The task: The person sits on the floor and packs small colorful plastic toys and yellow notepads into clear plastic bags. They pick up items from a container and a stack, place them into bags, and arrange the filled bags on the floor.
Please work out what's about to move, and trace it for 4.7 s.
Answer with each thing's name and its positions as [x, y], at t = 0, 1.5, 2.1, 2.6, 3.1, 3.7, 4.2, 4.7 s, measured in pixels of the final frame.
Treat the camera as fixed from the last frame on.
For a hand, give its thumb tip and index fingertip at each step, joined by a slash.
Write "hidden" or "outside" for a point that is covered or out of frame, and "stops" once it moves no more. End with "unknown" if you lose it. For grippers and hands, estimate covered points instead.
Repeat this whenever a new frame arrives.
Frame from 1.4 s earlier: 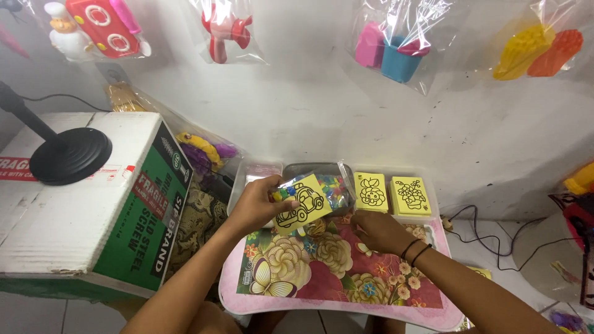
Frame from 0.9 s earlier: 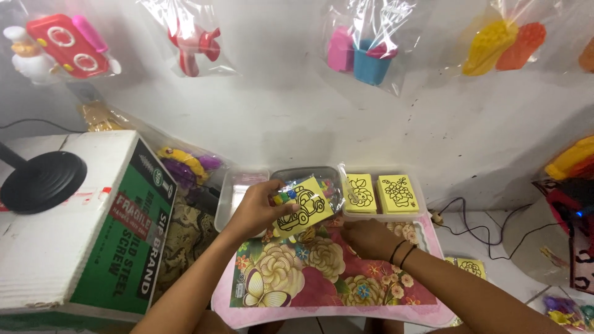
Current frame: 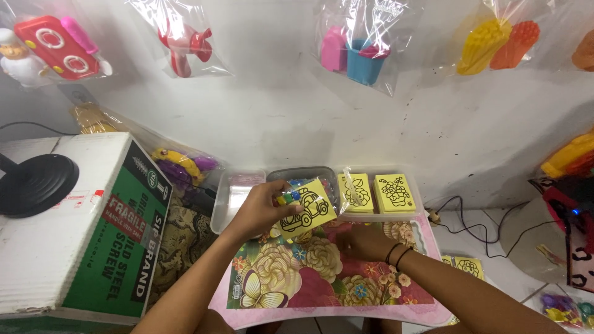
clear bag with yellow car card and colorful pieces: [306, 208] [308, 221] [305, 222] [306, 222] [307, 221] [306, 210] [320, 223] [313, 225]
left hand: [299, 213]/[294, 199] [303, 229]/[300, 211] [307, 227]/[298, 213] [305, 225]/[297, 212] [307, 225]/[299, 210] [304, 211]/[296, 201] [302, 200]/[297, 187] [306, 215]/[305, 205]
right hand: [345, 251]/[347, 250] [329, 225]/[327, 207] [330, 218]/[328, 213] [333, 212]/[332, 207] [332, 214]/[330, 209] [369, 167]/[341, 164] [338, 206]/[344, 154] [329, 210]/[331, 165]

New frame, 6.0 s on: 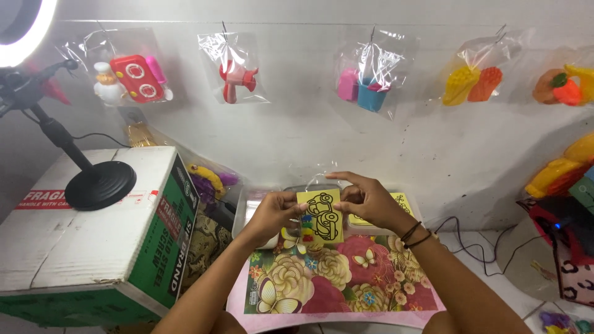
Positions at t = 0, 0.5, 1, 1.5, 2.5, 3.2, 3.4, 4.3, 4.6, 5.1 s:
clear bag with yellow car card and colorful pieces: [320, 216] [327, 216] [329, 213] [338, 212] [339, 217] [336, 213] [330, 216] [325, 228] [323, 221] [323, 223]
left hand: [305, 207]/[307, 202] [312, 197]/[306, 178] [312, 196]/[311, 190] [323, 193]/[323, 189] [325, 196]/[322, 194] [322, 196]/[319, 195] [315, 199]/[313, 200] [308, 210]/[306, 214] [306, 204]/[305, 209] [307, 206]/[306, 209]
right hand: [339, 206]/[329, 178] [345, 205]/[336, 186] [346, 202]/[341, 189] [354, 196]/[354, 197] [355, 198]/[358, 202] [352, 195]/[351, 195] [347, 198]/[344, 198] [346, 213]/[342, 214] stops

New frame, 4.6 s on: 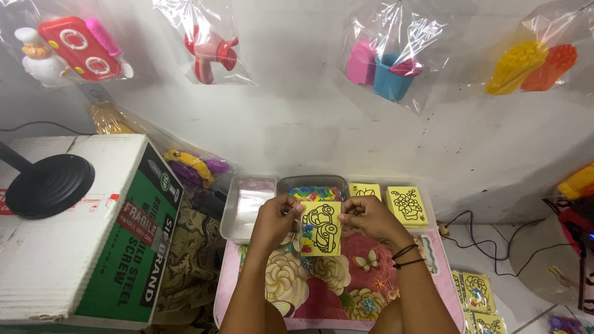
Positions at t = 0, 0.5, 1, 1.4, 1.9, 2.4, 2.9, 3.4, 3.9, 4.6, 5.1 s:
right hand: [345, 217]/[342, 216] [343, 218]/[341, 217] [348, 214]/[346, 215] [343, 214]/[341, 212] [344, 224]/[340, 203] [342, 224]/[340, 203] [338, 222]/[338, 200] [340, 219]/[338, 191] [333, 224]/[338, 183] [341, 212]/[338, 193] [340, 212]/[341, 207]

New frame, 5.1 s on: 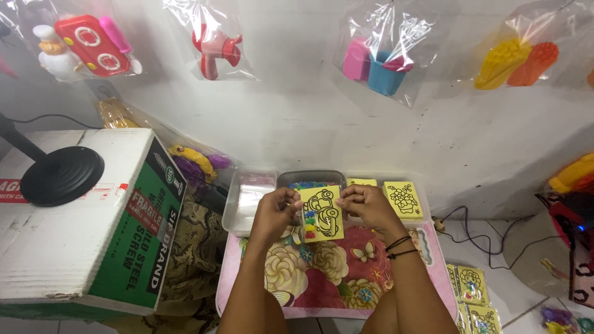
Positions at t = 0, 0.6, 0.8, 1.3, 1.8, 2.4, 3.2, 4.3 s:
clear bag with yellow car card and colorful pieces: [321, 214] [392, 201] [452, 222] [517, 310] [498, 330] outside outside outside
left hand: [302, 204]/[300, 203] [296, 201]/[294, 203] [290, 210]/[288, 209] [291, 226]/[290, 221] [283, 225]/[280, 223] [282, 217]/[279, 215] [272, 218]/[269, 216] [249, 218]/[246, 218]
right hand: [338, 203]/[339, 199] [398, 189]/[399, 187] [449, 211]/[447, 210] [519, 307]/[519, 309] [496, 332]/[496, 327] outside outside outside

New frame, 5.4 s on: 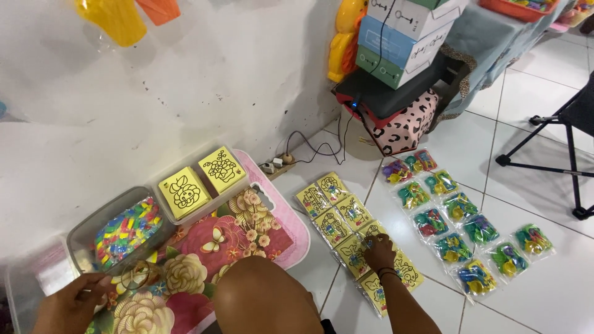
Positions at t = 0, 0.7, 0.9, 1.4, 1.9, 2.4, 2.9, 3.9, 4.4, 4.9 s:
clear bag with yellow car card and colorful pieces: [373, 238] [301, 238] stops
empty clear plastic bag: hidden hidden hidden hidden hidden [109, 248] [67, 266] [96, 273] [90, 251] [94, 253]
left hand: [103, 287]/[104, 286] [121, 274]/[121, 273] [125, 272]/[125, 270] [112, 267]/[114, 258] [127, 259]/[137, 248] [126, 269]/[128, 264] [74, 272]/[80, 265] [68, 259]/[77, 258] [86, 266]/[80, 275] [70, 264]/[78, 262]
right hand: [368, 249]/[367, 238] [350, 237]/[351, 225] [328, 215]/[327, 202] [167, 266]/[171, 257] [161, 267]/[174, 256] [167, 268]/[176, 259] [103, 258]/[131, 257] [71, 254]/[76, 251] [92, 235]/[98, 238] [98, 226]/[95, 219]

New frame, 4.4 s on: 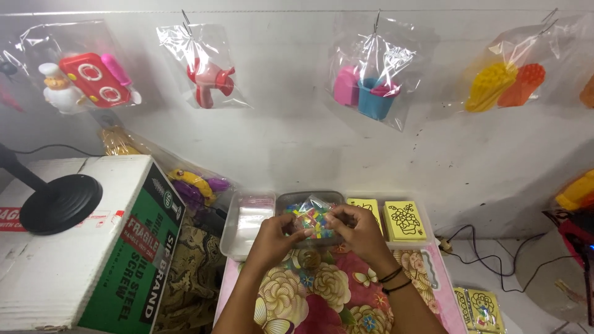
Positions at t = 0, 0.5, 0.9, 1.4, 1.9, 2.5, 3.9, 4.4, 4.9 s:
empty clear plastic bag: [314, 225] [316, 228] [321, 239] [320, 235] [316, 223] stops
yellow flower basket card: [405, 220] [405, 220] [405, 220] [405, 220] [405, 220] [397, 215] [374, 202] [358, 200] [373, 196]
left hand: [309, 234]/[298, 236] [302, 226]/[303, 227] [307, 230]/[307, 233] [303, 228]/[305, 234] [296, 219]/[300, 231] [294, 222]/[296, 233] stops
right hand: [329, 218]/[327, 221] [339, 215]/[337, 208] [340, 214]/[328, 222] [369, 194]/[343, 208] [392, 222]/[396, 212] [390, 226]/[395, 215] [398, 200]/[383, 196] [372, 215]/[372, 182] [388, 199]/[404, 185]

